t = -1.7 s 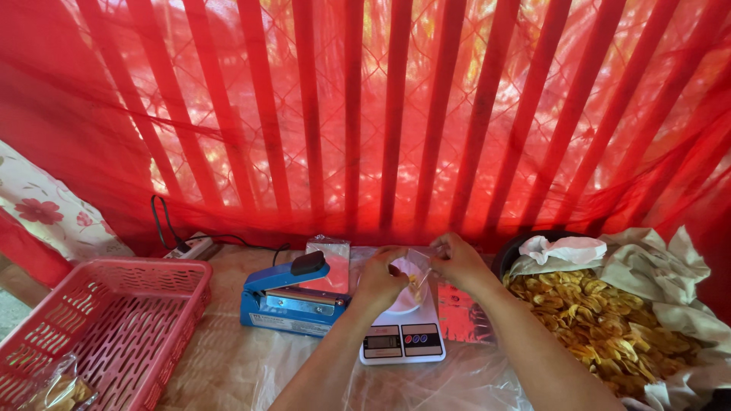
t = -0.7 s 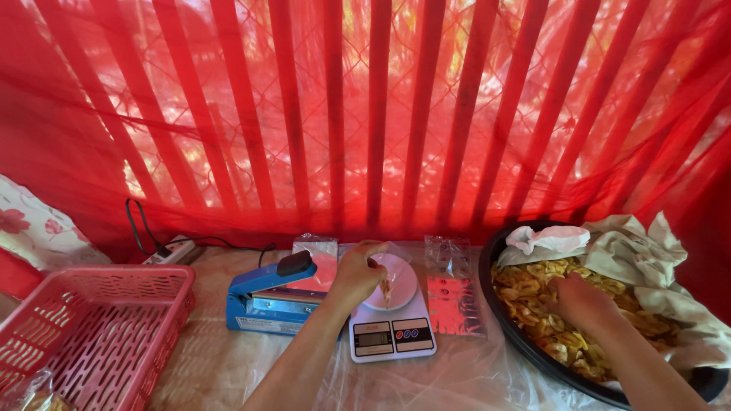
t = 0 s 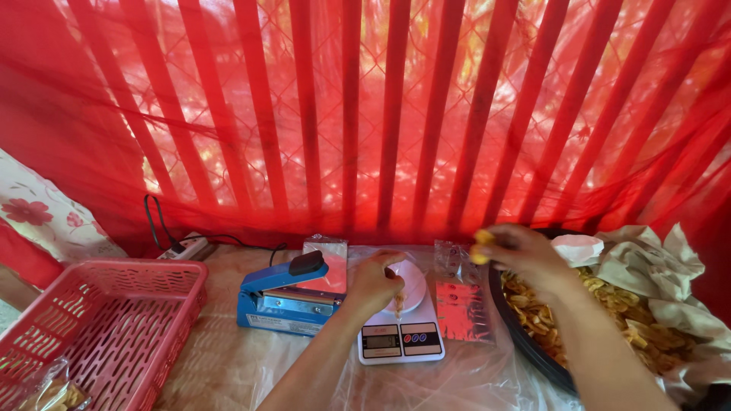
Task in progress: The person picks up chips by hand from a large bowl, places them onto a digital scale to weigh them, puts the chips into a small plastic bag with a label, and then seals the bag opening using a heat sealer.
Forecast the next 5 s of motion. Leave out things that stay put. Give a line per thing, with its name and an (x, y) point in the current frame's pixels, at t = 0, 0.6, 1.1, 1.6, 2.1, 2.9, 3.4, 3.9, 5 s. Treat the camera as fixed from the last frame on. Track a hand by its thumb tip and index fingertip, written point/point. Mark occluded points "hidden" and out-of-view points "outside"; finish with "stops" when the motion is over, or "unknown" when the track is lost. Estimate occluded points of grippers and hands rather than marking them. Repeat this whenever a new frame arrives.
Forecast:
handful of yellow chips: hidden hidden hidden hidden hidden hidden hidden (553, 314) (407, 253)
left hand: (398, 283)/(403, 257) (397, 282)/(397, 256) (390, 275)/(394, 249) (395, 273)/(398, 248) (396, 276)/(399, 249) (405, 279)/(407, 254) (395, 271)/(390, 248) (393, 275)/(392, 251) (397, 280)/(395, 255)
right hand: (485, 246)/(482, 236) (448, 259)/(445, 248) (546, 333)/(560, 315) (549, 321)/(552, 295) (566, 287)/(567, 279) (428, 261)/(426, 252) (548, 340)/(547, 306) (551, 329)/(546, 302) (411, 262)/(411, 247)

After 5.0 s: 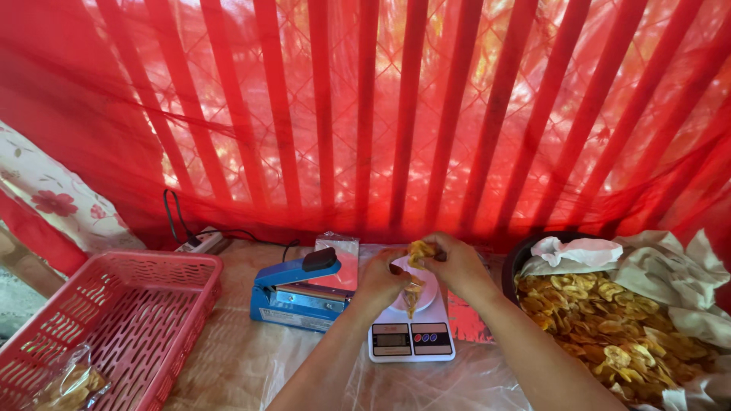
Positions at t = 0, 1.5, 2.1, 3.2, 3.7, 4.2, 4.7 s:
small clear plastic bag of chips: (412, 290) (401, 278) (403, 279) (419, 283) (435, 298) (422, 292) (404, 283)
left hand: (408, 278)/(407, 253) (389, 318)/(399, 296) (389, 313)/(402, 288) (404, 311)/(423, 285) (407, 308)/(410, 296) (395, 281)/(393, 279) (381, 322)/(391, 302)
right hand: (423, 260)/(422, 245) (436, 301)/(419, 290) (475, 299)/(469, 281) (440, 286)/(437, 285) (450, 291)/(450, 283) (450, 274)/(447, 266) (445, 318)/(431, 302)

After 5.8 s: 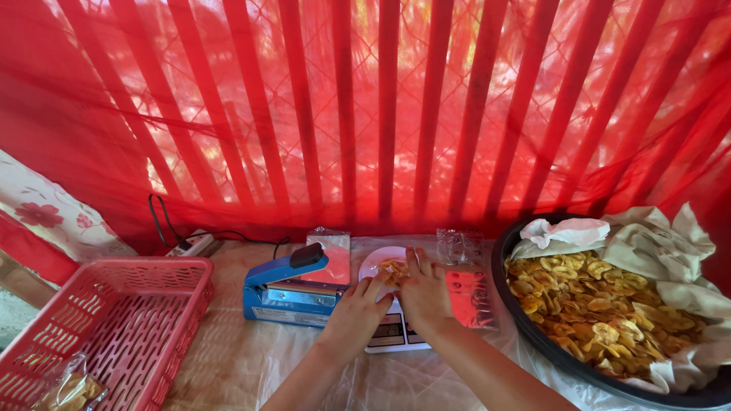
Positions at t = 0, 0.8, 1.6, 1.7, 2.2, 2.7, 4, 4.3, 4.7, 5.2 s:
small clear plastic bag of chips: (393, 274) (401, 278) (410, 291) (407, 299) (412, 313) (412, 298) (406, 279) (404, 278) (408, 282) (410, 288)
left hand: (378, 314)/(388, 295) (372, 292)/(378, 278) (389, 309)/(387, 296) (389, 304)/(385, 296) (400, 316)/(391, 302) (391, 289)/(384, 253) (385, 274)/(398, 269) (383, 276)/(393, 269) (387, 277)/(399, 271) (391, 279)/(404, 274)
right hand: (405, 293)/(406, 280) (425, 290)/(427, 282) (436, 290)/(434, 286) (438, 298)/(435, 291) (431, 316)/(421, 302) (436, 289)/(430, 280) (427, 266)/(422, 257) (426, 266)/(422, 258) (434, 276)/(416, 254) (434, 281)/(420, 268)

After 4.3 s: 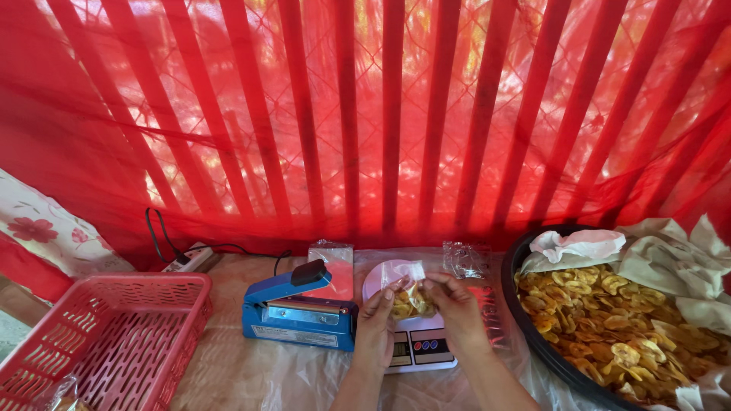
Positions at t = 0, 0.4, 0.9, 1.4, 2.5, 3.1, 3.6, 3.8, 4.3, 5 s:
small clear plastic bag of chips: (409, 296) (413, 301) (415, 309) (412, 311) (419, 312) (397, 316) (326, 307) (302, 308) stops
left hand: (387, 293)/(397, 286) (391, 295)/(404, 288) (395, 297)/(409, 291) (393, 296)/(406, 289) (395, 296)/(403, 294) (369, 295)/(379, 293) (303, 324)/(320, 312) (282, 329)/(298, 320) (299, 307)/(296, 309) (295, 322)/(290, 312)
right hand: (432, 283)/(428, 274) (441, 295)/(422, 272) (442, 301)/(427, 286) (434, 297)/(427, 283) (436, 289)/(425, 283) (418, 288)/(407, 284) (341, 270)/(337, 261) (323, 313)/(306, 299) (328, 328)/(308, 323) (327, 326)/(315, 318)

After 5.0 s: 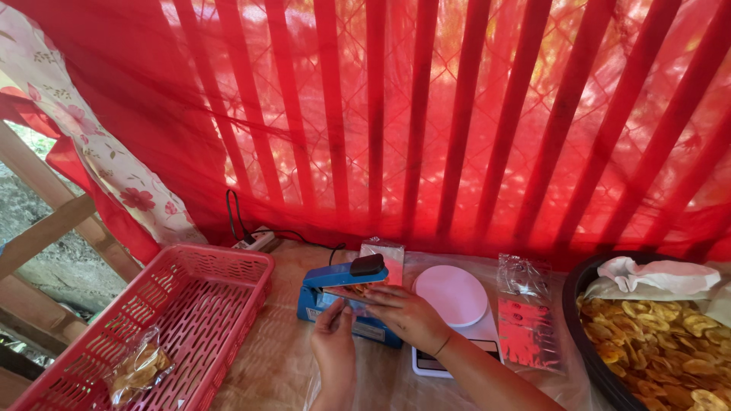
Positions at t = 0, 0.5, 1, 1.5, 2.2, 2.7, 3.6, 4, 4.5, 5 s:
left hand: (347, 308)/(342, 299) (357, 310)/(349, 297) (360, 307)/(345, 292) (361, 308)/(342, 290) (362, 309)/(332, 292) (361, 311)/(331, 292) (337, 312)/(330, 307) (343, 309)/(332, 313) (352, 305)/(346, 302) (356, 310)/(350, 298)
right hand: (378, 316)/(366, 307) (381, 319)/(373, 312) (387, 310)/(361, 289) (405, 274)/(393, 254) (382, 293)/(377, 275) (389, 299)/(381, 283) (399, 302)/(380, 284) (400, 302)/(381, 283) (395, 305)/(381, 283) (388, 294)/(377, 277)

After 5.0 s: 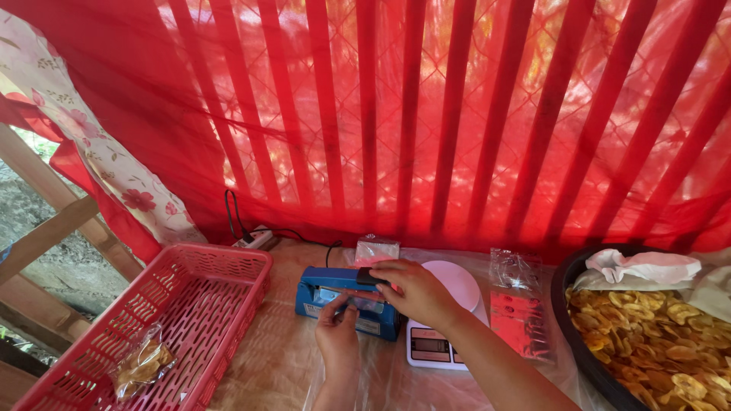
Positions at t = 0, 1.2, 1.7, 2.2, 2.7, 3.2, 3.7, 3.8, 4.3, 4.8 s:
small clear plastic bag of chips: (351, 292) (351, 293) (351, 290) (350, 288) (351, 282) (353, 284) (355, 282) (354, 284) (354, 290) (389, 290)
left hand: (353, 306)/(347, 294) (350, 300)/(340, 293) (355, 302)/(335, 290) (355, 301)/(333, 291) (336, 304)/(331, 303) (346, 298)/(353, 308) (351, 300)/(356, 309) (352, 300)/(355, 309) (350, 304)/(351, 312) (380, 282)/(382, 293)
right hand: (382, 288)/(372, 272) (374, 286)/(367, 270) (376, 294)/(368, 276) (379, 298)/(369, 280) (380, 298)/(372, 281) (396, 302)/(373, 281) (399, 298)/(375, 280) (397, 298)/(374, 280) (387, 293)/(366, 274) (402, 310)/(397, 260)

